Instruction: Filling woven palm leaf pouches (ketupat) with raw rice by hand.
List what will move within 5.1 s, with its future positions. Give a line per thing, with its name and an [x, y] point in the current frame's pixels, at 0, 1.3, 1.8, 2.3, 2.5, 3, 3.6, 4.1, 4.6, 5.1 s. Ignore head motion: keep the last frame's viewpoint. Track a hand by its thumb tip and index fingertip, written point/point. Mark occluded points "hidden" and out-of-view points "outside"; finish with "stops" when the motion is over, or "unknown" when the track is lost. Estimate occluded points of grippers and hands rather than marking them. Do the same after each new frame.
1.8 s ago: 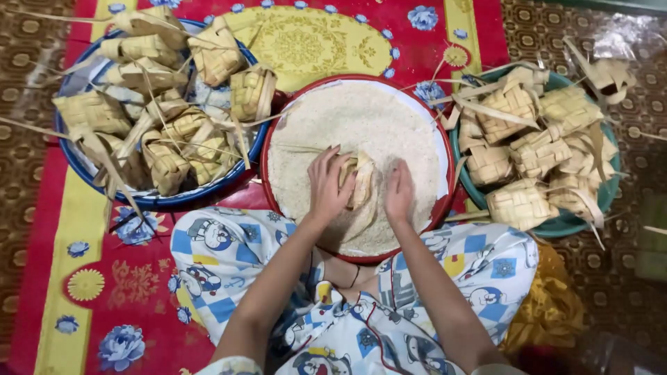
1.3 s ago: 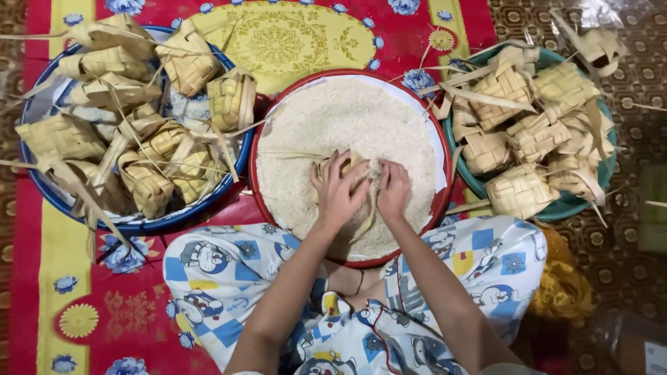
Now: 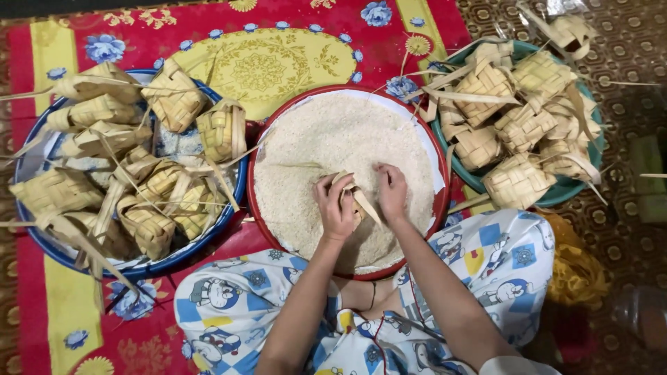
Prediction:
left hand: [348, 190]/[352, 177] [365, 195]/[358, 183] stops
right hand: [381, 169]/[374, 169] [375, 169]/[369, 169] [396, 135]/[391, 156] [402, 145]/[385, 149] [383, 167]/[372, 170] [395, 136]/[386, 162] [380, 167]/[373, 167] [397, 138]/[392, 161] [380, 166]/[374, 168] [398, 137]/[394, 159]

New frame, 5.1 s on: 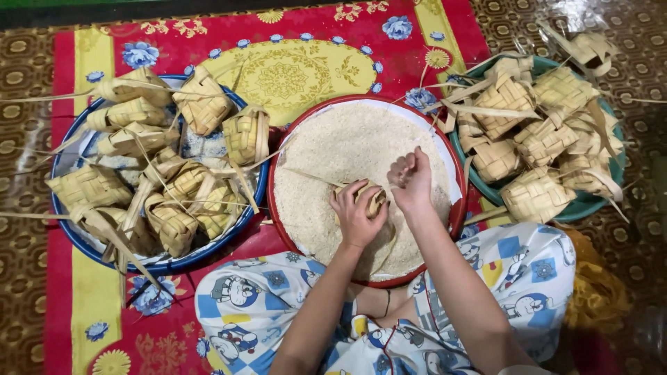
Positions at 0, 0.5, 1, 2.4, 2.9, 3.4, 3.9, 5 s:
left hand: [385, 203]/[378, 189] [384, 201]/[379, 188] [383, 200]/[377, 186] [387, 198]/[382, 183] [389, 196]/[383, 183] [383, 194]/[376, 181] [382, 191]/[375, 181] [383, 190]/[372, 177]
right hand: [418, 147]/[413, 168] [387, 175]/[384, 176] [408, 141]/[403, 166] [420, 140]/[413, 154] [399, 148]/[395, 152] [407, 183]/[408, 181] [408, 161]/[413, 163] [381, 150]/[382, 151]

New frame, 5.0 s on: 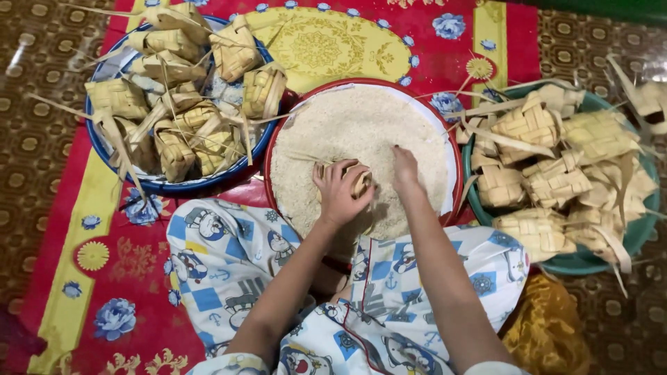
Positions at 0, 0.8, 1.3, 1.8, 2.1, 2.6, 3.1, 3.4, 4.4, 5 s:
right hand: [390, 148]/[393, 149] [407, 127]/[394, 148] [378, 142]/[376, 149] [406, 125]/[396, 141] [387, 136]/[378, 144] [407, 134]/[395, 146] [398, 123]/[386, 134] [379, 145]/[381, 145] [392, 122]/[386, 128] [389, 126]/[388, 140]

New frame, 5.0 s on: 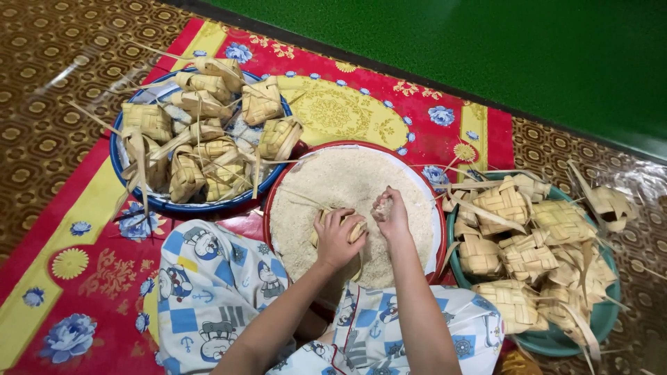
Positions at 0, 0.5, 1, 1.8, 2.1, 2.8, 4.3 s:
right hand: [387, 186]/[385, 197] [391, 181]/[384, 194] [371, 201]/[373, 203] [363, 188]/[368, 198] [374, 209]/[377, 215] [362, 188]/[364, 200] [375, 192]/[381, 195]

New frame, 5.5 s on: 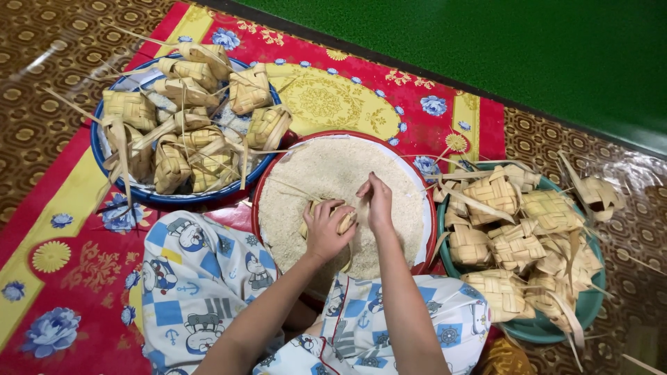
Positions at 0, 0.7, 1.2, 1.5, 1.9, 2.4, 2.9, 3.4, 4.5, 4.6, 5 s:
right hand: [370, 173]/[362, 192] [368, 185]/[366, 188] [365, 175]/[364, 194] [370, 183]/[375, 196] [361, 193]/[361, 200] [364, 175]/[364, 195] [365, 201]/[369, 201] [367, 178]/[363, 190] [365, 190]/[366, 190] [369, 180]/[359, 184] [370, 172]/[366, 190]

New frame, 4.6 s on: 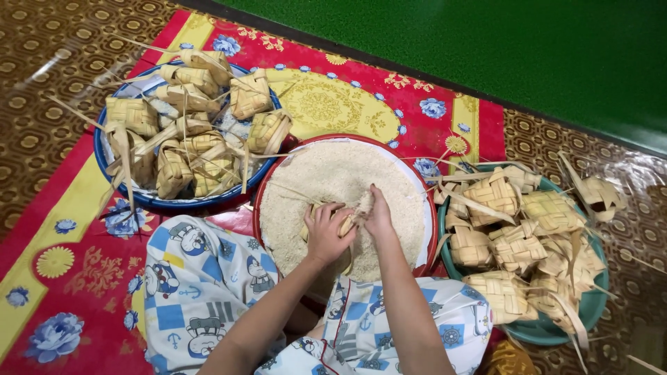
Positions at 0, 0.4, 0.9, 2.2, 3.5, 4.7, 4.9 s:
right hand: [369, 184]/[359, 187] [369, 175]/[365, 193] [353, 204]/[363, 204] [358, 199]/[367, 199] [363, 200]/[372, 197] [355, 210]/[364, 206] [362, 212]/[364, 210]

